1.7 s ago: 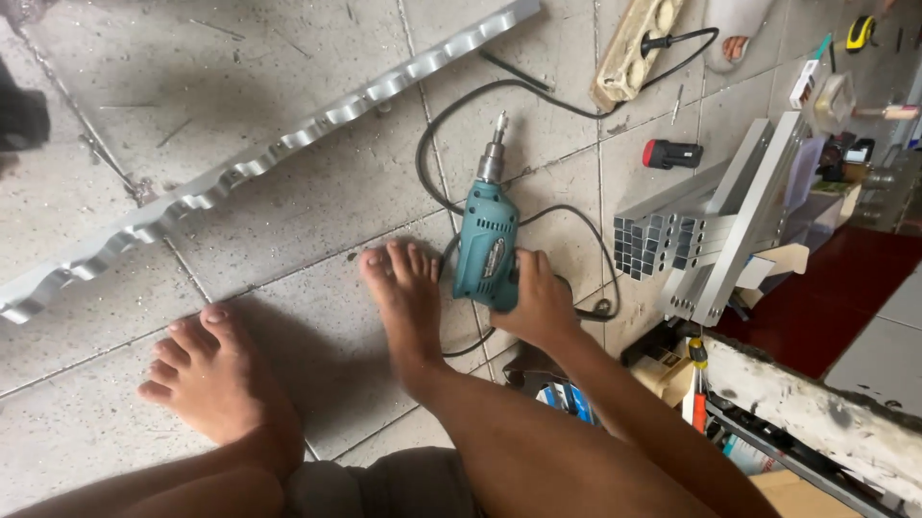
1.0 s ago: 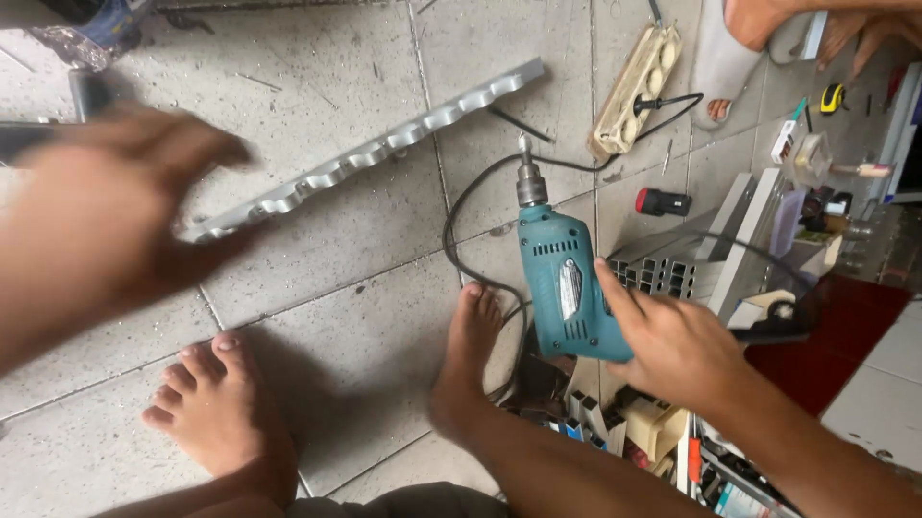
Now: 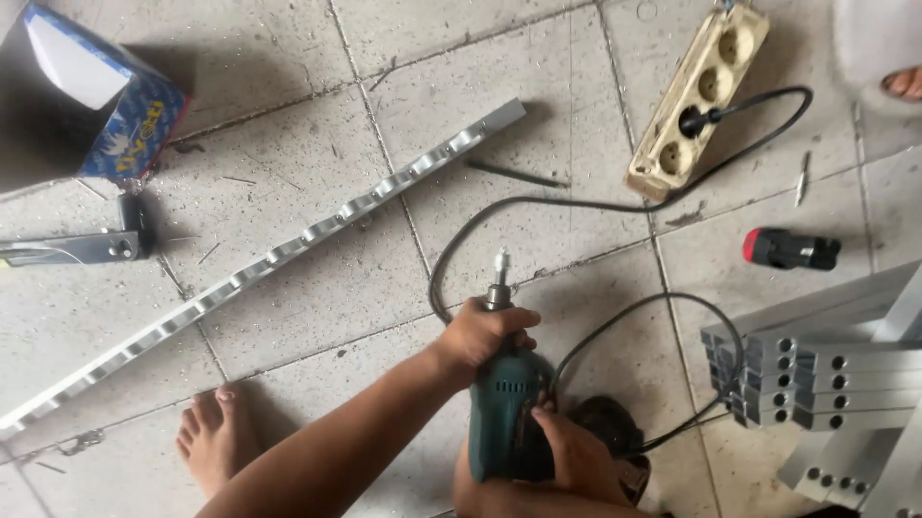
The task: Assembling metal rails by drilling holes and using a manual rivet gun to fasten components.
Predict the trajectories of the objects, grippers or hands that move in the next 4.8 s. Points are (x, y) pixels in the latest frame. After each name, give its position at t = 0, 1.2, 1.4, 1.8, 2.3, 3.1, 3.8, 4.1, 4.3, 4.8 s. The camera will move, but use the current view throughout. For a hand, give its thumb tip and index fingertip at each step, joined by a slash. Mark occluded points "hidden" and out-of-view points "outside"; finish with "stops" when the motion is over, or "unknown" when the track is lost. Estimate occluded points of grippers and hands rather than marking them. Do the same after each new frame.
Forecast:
teal corded electric drill: (509, 403) (492, 413) (486, 402) (486, 379) (523, 367) (500, 373) (496, 376) (508, 383) (509, 396) (495, 404)
short thick drill bit: (501, 266) (500, 241) (575, 281) (700, 435) (693, 456) stops
thin silver drill bit: (802, 177) (802, 177) (802, 177) (802, 177) (802, 177) (802, 177) (802, 177) (802, 177) (802, 177) (724, 214)
left hand: (533, 318)/(529, 323) (496, 337)/(496, 350) (483, 323)/(482, 331) (481, 298)/(477, 308) (541, 284)/(529, 293) (535, 298)/(526, 304) (526, 301)/(516, 306) (549, 314)/(529, 310) (538, 335)/(528, 322) (538, 360)/(525, 342)
right hand: (488, 413)/(555, 407) (518, 251)/(517, 243) (574, 299)/(582, 283) (686, 446)/(693, 447) (528, 443)/(554, 364) (504, 435)/(532, 384) (506, 438)/(534, 387) (646, 371)/(669, 338) (872, 185)/(886, 173) (799, 216)/(807, 213)

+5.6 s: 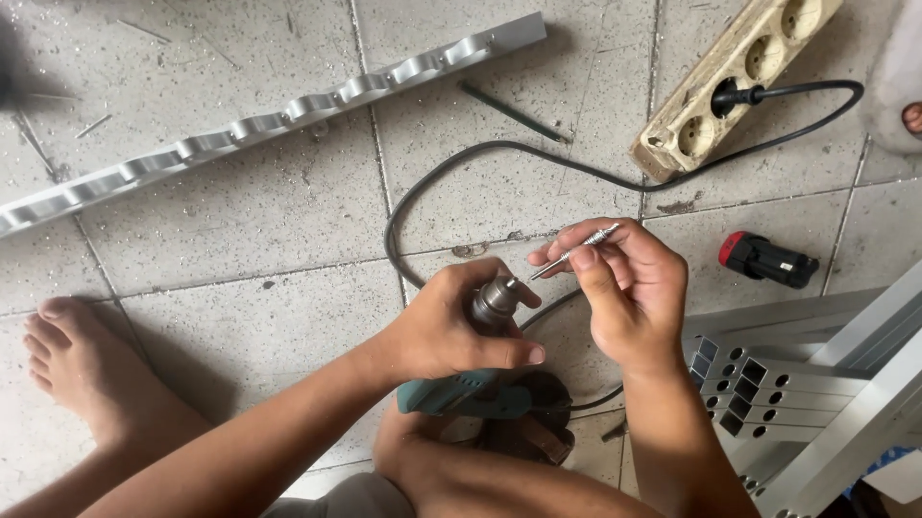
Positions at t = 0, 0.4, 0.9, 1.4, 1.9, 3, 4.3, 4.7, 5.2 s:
teal corded electric drill: (458, 377) (455, 379) (450, 384) (454, 379) (448, 379) (452, 351) (450, 359) stops
thin silver drill bit: (573, 252) (552, 251) (550, 257) (548, 252) (522, 262) (485, 207) (506, 222) (509, 215) (509, 226)
left hand: (529, 358)/(512, 308) (530, 361)/(505, 308) (533, 364)/(508, 306) (539, 357)/(518, 322) (531, 347)/(501, 292) (468, 214)/(495, 255) (476, 226)/(498, 272) (482, 239)/(514, 262) (518, 305)/(496, 298)
right hand: (581, 251)/(564, 246) (556, 248)/(545, 247) (556, 251)/(544, 252) (554, 247)/(545, 246) (514, 272)/(505, 264) (469, 419)/(490, 364) (463, 402)/(486, 365) stops

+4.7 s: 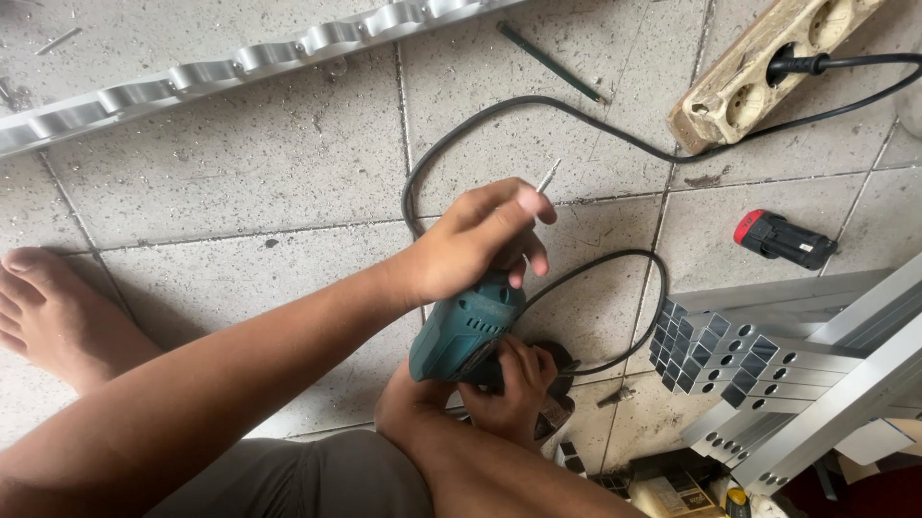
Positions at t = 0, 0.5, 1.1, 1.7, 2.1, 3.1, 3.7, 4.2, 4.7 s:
teal corded electric drill: (468, 325) (472, 326) (471, 330) (483, 324) (492, 321) (514, 321) (539, 320) (557, 310) (561, 317)
thin silver drill bit: (547, 178) (543, 192) (543, 192) (535, 171) (532, 165) (518, 168) (507, 162) (527, 163) (517, 173)
left hand: (533, 198)/(553, 228) (554, 273)/(532, 264) (545, 262)/(544, 215) (541, 266)/(538, 236) (547, 254)/(537, 257) (536, 248)/(527, 247) (538, 247)/(528, 261) (536, 249)/(525, 263) (549, 270)/(533, 278)
right hand: (462, 372)/(493, 337) (464, 373)/(494, 340) (464, 374)/(494, 341) (463, 371)/(498, 331) (466, 368)/(495, 331) (465, 360)/(493, 332) (454, 349)/(483, 323) (459, 346)/(485, 324) (466, 352)/(489, 328)

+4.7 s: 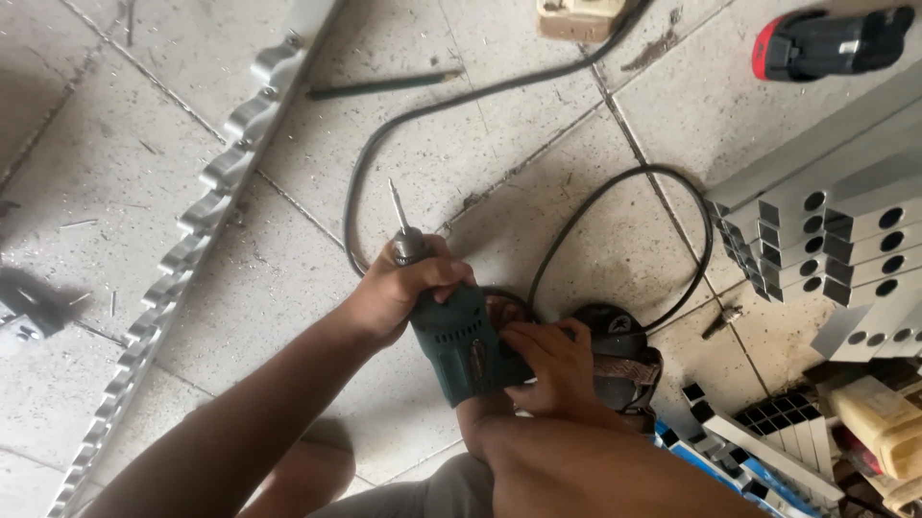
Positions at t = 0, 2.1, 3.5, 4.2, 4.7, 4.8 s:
teal corded electric drill: (457, 334) (549, 290) stops
thin silver drill bit: (398, 204) (529, 128) stops
left hand: (469, 275)/(461, 289) outside outside outside/(207, 489) (96, 470)/(11, 425) (93, 487)/(5, 429)
right hand: (496, 362)/(501, 332) (373, 311)/(346, 233) outside outside (213, 504)/(140, 380) (298, 456)/(261, 383)

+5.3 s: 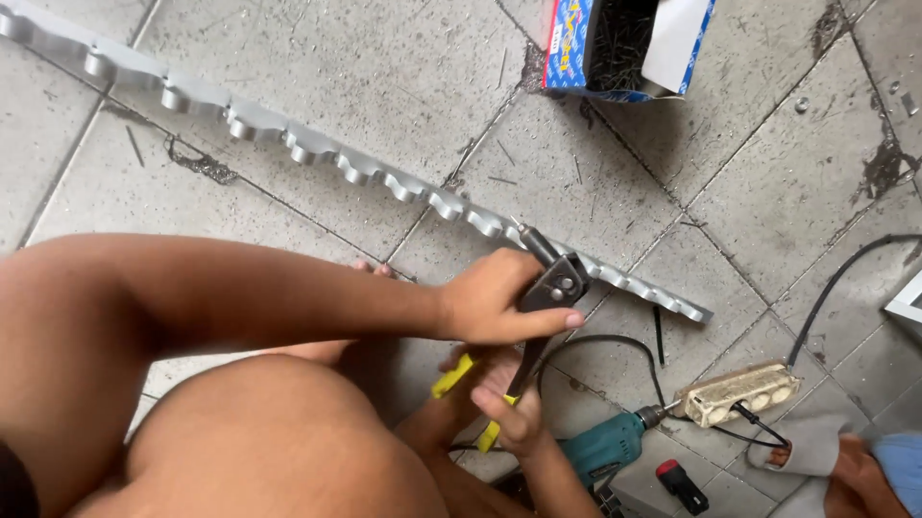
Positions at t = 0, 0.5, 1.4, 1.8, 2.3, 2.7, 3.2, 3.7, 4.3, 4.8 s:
yellow-handled rivet gun: (526, 331) (509, 324) (534, 293) (546, 319) (535, 302) (545, 314) (534, 305) (530, 298) (545, 305) (531, 291)
left hand: (568, 325)/(536, 317) (477, 337)/(470, 310) (573, 264)/(562, 304) (554, 271)/(540, 310) (563, 253)/(551, 310) (552, 288)/(536, 318) (558, 265)/(547, 311) (565, 276)/(550, 312) (562, 272)/(547, 304) (565, 288)/(552, 315)
right hand: (484, 405)/(471, 346) (485, 379)/(482, 365) (509, 351)/(525, 357) (534, 397)/(536, 365) (495, 363)/(527, 362) (530, 408)/(530, 388) (504, 380)/(520, 357) (492, 360)/(517, 362) (499, 384)/(526, 352) (507, 350)/(520, 359)

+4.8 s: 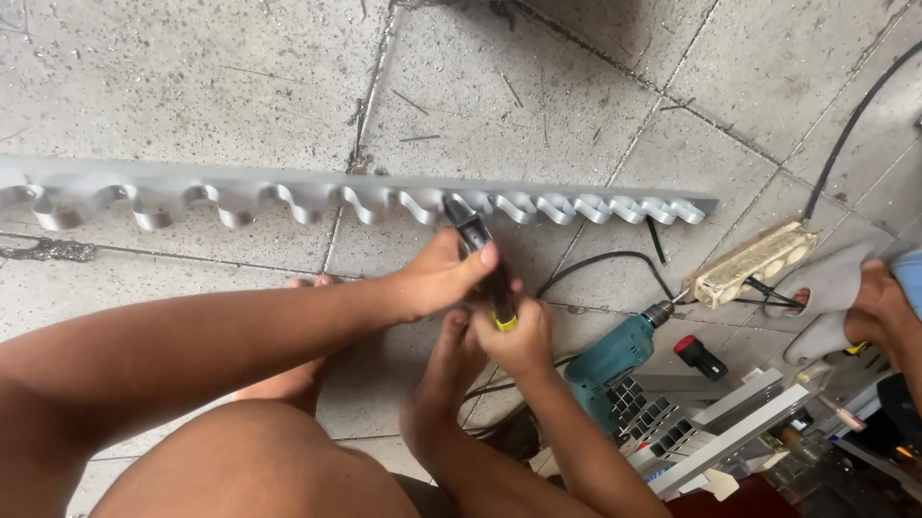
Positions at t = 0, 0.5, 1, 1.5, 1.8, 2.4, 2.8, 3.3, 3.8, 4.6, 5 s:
yellow-handled rivet gun: (486, 263) (517, 302) (457, 355) (394, 391) (395, 403) (367, 428) (388, 410) (478, 375) (512, 360) (510, 317) (465, 233)
long aluminium rail with wavy strip: (353, 196) (353, 196) (353, 196) (192, 145) (177, 59) (359, 48) stops
small silver blind rivet: hidden hidden hidden hidden hidden hidden hidden (497, 385) (567, 350) (442, 169) hidden
left hand: (523, 251)/(519, 272) (537, 341)/(519, 305) (458, 400)/(471, 336) (404, 443)/(374, 366) (403, 446)/(387, 391) (386, 461)/(356, 425) (406, 444)/(373, 400) (457, 380)/(442, 348) (481, 361)/(480, 335) (581, 349)/(550, 279) (492, 187)/(481, 194)
right hand: (483, 309)/(499, 315) (510, 399)/(508, 353) (545, 322)/(541, 269) (433, 188)/(420, 159) (438, 151)/(440, 81) outside outside (506, 369)/(494, 372) (578, 322)/(581, 317) (603, 344)/(580, 234) (465, 320)/(451, 285)

